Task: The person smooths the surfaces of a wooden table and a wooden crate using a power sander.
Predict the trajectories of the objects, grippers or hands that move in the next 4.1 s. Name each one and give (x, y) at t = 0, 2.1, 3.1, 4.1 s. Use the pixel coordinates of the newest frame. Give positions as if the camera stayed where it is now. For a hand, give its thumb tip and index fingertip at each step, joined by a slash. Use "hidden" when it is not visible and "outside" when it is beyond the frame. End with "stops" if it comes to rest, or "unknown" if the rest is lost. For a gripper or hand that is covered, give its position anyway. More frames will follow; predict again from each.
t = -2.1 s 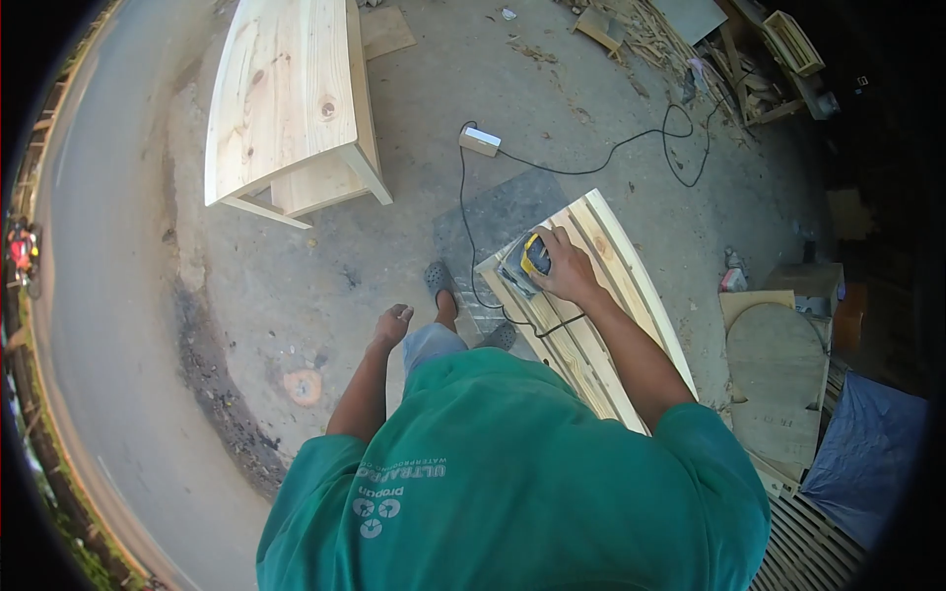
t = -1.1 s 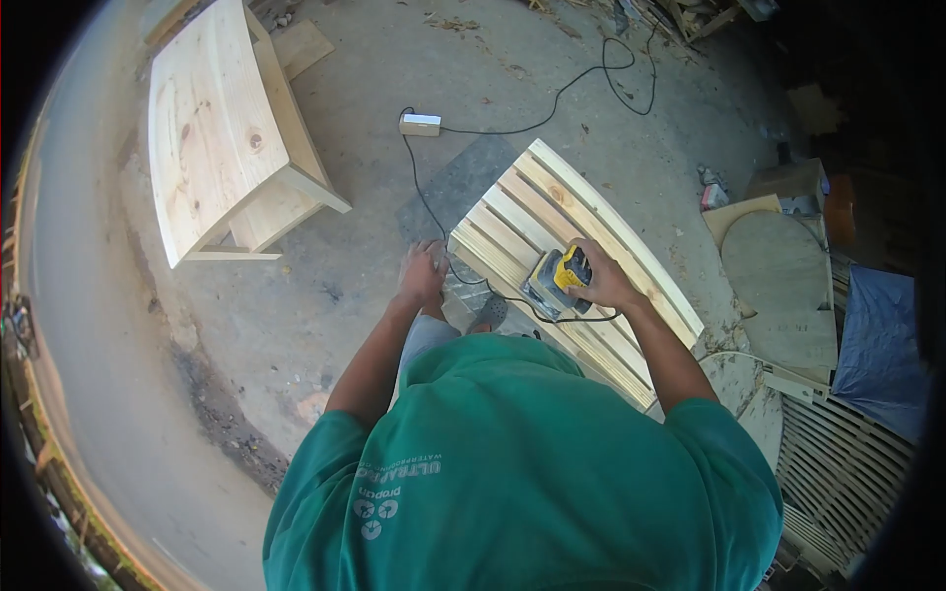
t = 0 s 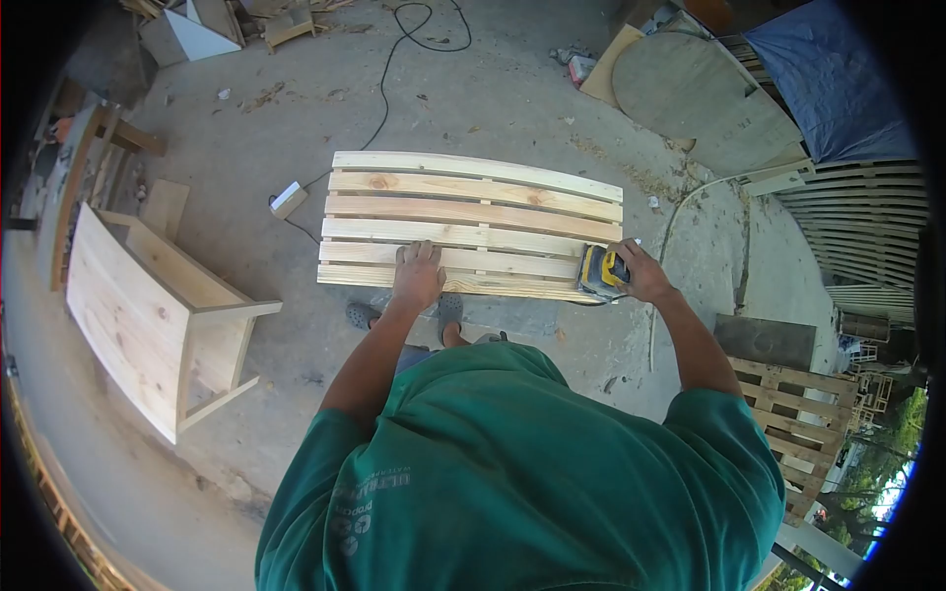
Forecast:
yellow and black power sander: (603, 270) hidden hidden (217, 120)

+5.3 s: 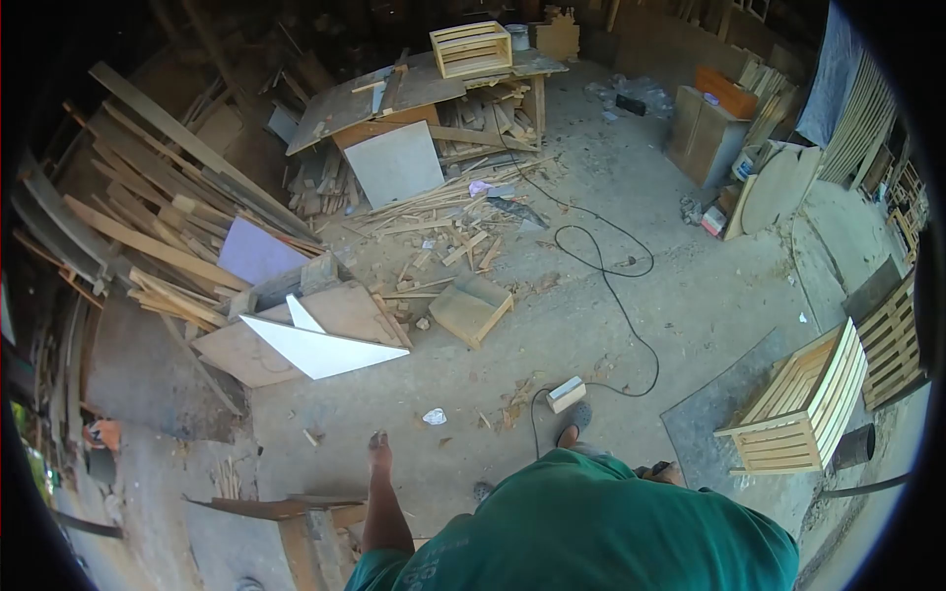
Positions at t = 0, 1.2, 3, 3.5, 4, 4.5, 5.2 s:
yellow and black power sander: (653, 471) (676, 289) hidden (596, 193) (557, 215) (578, 190) (570, 280)
slatted wooden crate: (471, 50) (471, 50) hidden (607, 46) (695, 123) (752, 196) (757, 340)
left hand: (385, 435)/(379, 435) (537, 180)/(529, 187) unknown
right hand: (645, 482)/(669, 468) (674, 289)/(697, 292) unknown

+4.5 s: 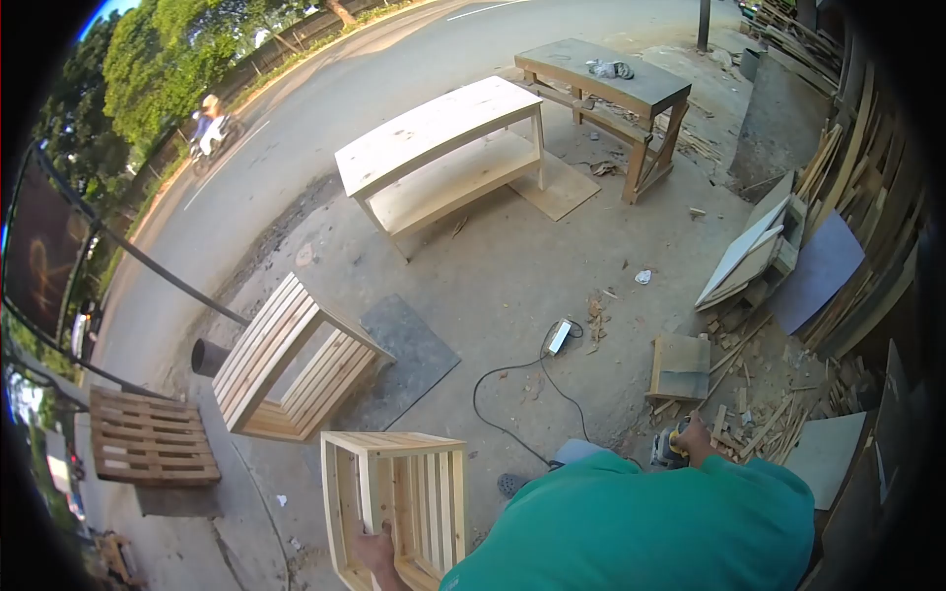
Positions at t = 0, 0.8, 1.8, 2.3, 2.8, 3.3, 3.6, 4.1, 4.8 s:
yellow and black power sander: (670, 448) (628, 339) (673, 241) (686, 207) (695, 207) (705, 208) (710, 208) (714, 151) (696, 43)
slatted wooden crate: (396, 505) (429, 267) (559, 58) (610, 36) (630, 39) (639, 52) (642, 57) (642, 53) (627, 43)
left hand: (386, 526)/(370, 528) (399, 253)/(396, 252) (557, 18)/(552, 18) (615, 2)/(612, 2) (642, 15)/(639, 13) (667, 51)/(661, 46) (671, 58)/(664, 52) (653, 45)/(644, 41) (632, 14)/(619, 12)
right hand: (671, 445)/(694, 417) (629, 339)/(653, 326) (643, 245)/(669, 252) (681, 205)/(701, 213) (672, 182)/(692, 192) (692, 198)/(712, 211) (704, 203)/(724, 215) (714, 153)/(729, 151) (698, 47)/(702, 37)

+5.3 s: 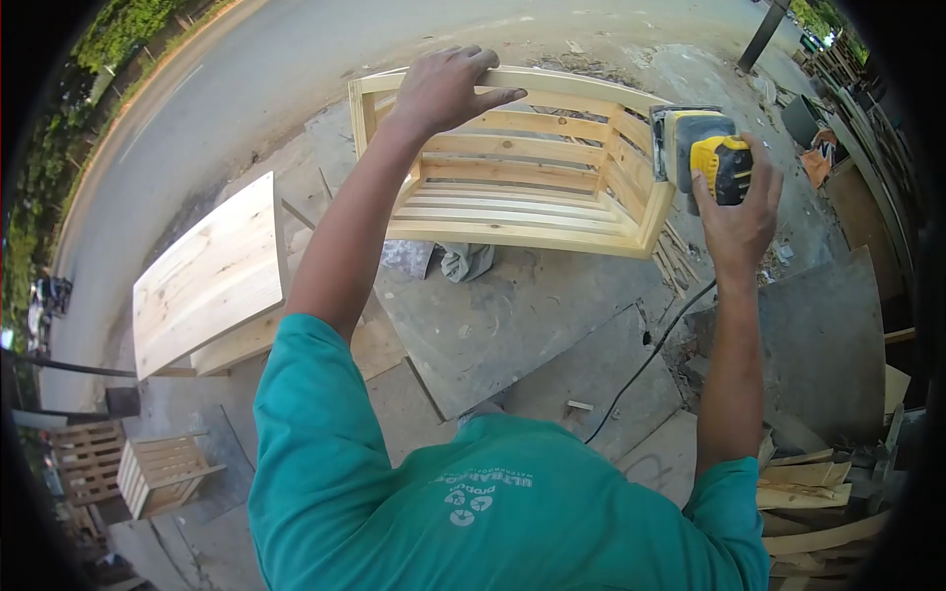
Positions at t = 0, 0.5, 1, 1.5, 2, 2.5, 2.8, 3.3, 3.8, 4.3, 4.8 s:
yellow and black power sander: (701, 157) (673, 110) (672, 102) (666, 99) (669, 101) (674, 104) (729, 128) (748, 185) (746, 136) (658, 85) (337, 172)
slatted wooden crate: (510, 165) (515, 164) (509, 164) (509, 164) (509, 164) (506, 160) (535, 196) (538, 193) (543, 187) (526, 185) (532, 183)
crumpled grey rag: (440, 260) (440, 260) (440, 260) (393, 238) (379, 167) (375, 186) stops
left hand: (524, 99)/(487, 68) (503, 108)/(469, 73) (339, 198)/(318, 189) (412, 245)/(408, 223) (376, 175)/(386, 154) (376, 160)/(351, 97) (438, 218)/(374, 134) (437, 226)/(370, 159) (378, 180)/(387, 164) (346, 167)/(368, 145) (270, 171)/(358, 139)
right hand: (705, 176)/(743, 134) (688, 129)/(709, 65) (692, 106)/(696, 39) (690, 95)/(689, 33) (693, 103)/(691, 35) (692, 111)/(705, 49) (736, 137)/(766, 99) (749, 198)/(775, 163) (747, 141)/(772, 104) (668, 87)/(697, 31) (361, 172)/(332, 71)

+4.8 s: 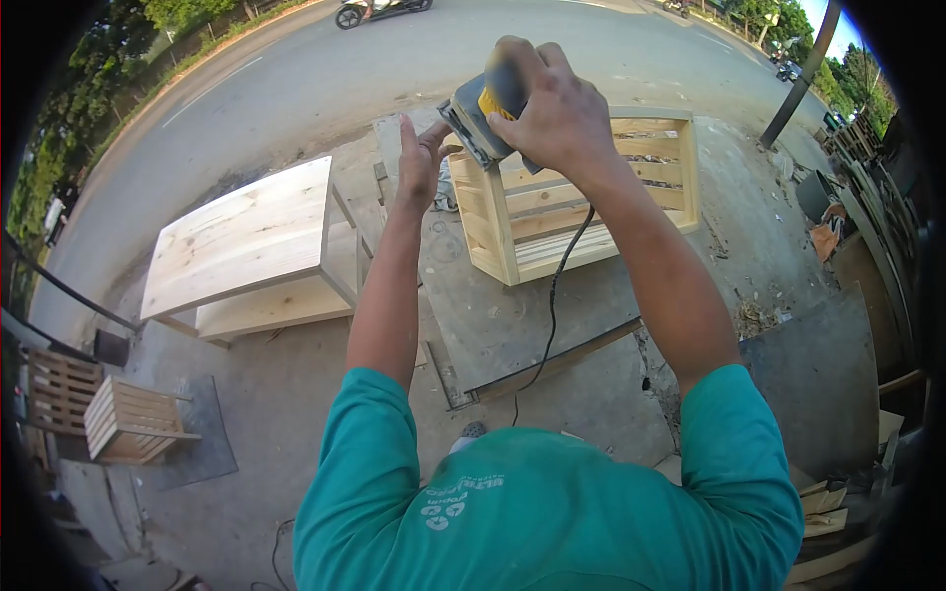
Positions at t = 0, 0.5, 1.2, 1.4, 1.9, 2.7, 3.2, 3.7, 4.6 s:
yellow and black power sander: (488, 111) (504, 261) (489, 179) (527, 256) (698, 217) (679, 243) (646, 255) (621, 253) (578, 260)
slatted wooden crate: (576, 192) (572, 179) (583, 177) (571, 176) (560, 177) (571, 191) (568, 198) (570, 208) (565, 180)
left hand: (401, 115)/(467, 117) (400, 102)/(466, 111) (400, 102)/(465, 111) (466, 106)/(467, 108) (493, 118)/(467, 107) (496, 140)/(485, 123) (501, 144)/(486, 122) (501, 150)/(487, 130) (484, 119)/(470, 105)
right hand: (502, 116)/(508, 52) (519, 299)/(503, 246) (499, 211)/(490, 144) (537, 290)/(534, 233) (702, 224)/(727, 193) (682, 251)/(701, 205) (647, 273)/(662, 223) (627, 268)/(641, 216) (579, 299)/(589, 249)

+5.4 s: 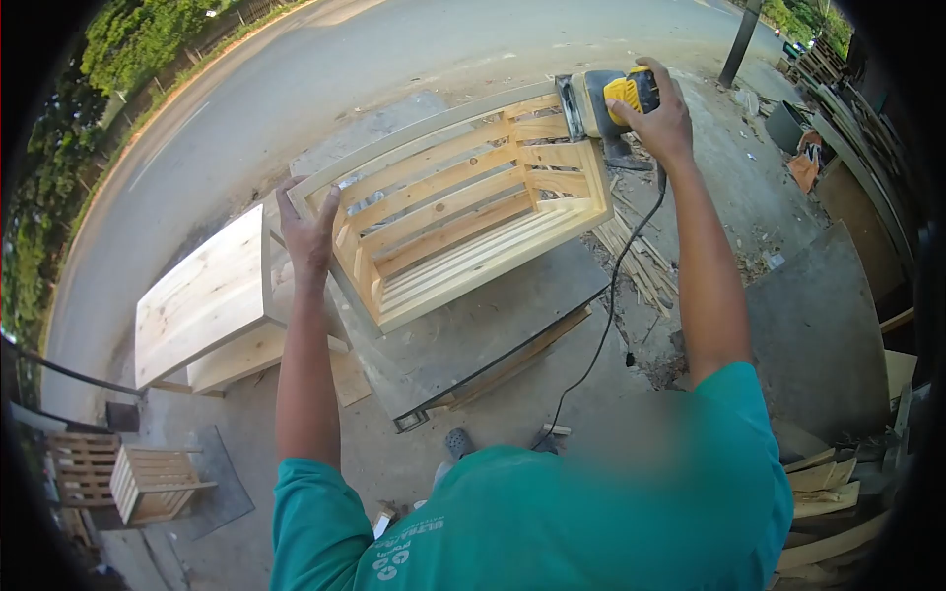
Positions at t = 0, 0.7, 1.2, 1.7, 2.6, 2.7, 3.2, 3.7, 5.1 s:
yellow and black power sander: (608, 102) (566, 260) (489, 293) (632, 143) (640, 147) (644, 136) (640, 252) (617, 199) (613, 151)
slatted wooden crate: (451, 207) (441, 212) (450, 206) (466, 201) (471, 194) (481, 198) (455, 252) (461, 303) (566, 263)
left hand: (329, 186)/(309, 181) (286, 186)/(311, 179) (290, 183)/(309, 177) (292, 190)/(311, 183) (309, 181)/(300, 180) (327, 189)/(308, 186) (364, 359)/(329, 353) (434, 428)/(385, 424) (545, 157)/(521, 164)
right hand: (613, 103)/(640, 63) (574, 277)/(598, 234) (502, 333)/(501, 280) (637, 144)/(668, 103) (650, 150)/(659, 115) (658, 137)/(658, 105) (647, 251)/(638, 225) (628, 198)/(618, 178) (628, 152)/(614, 131)

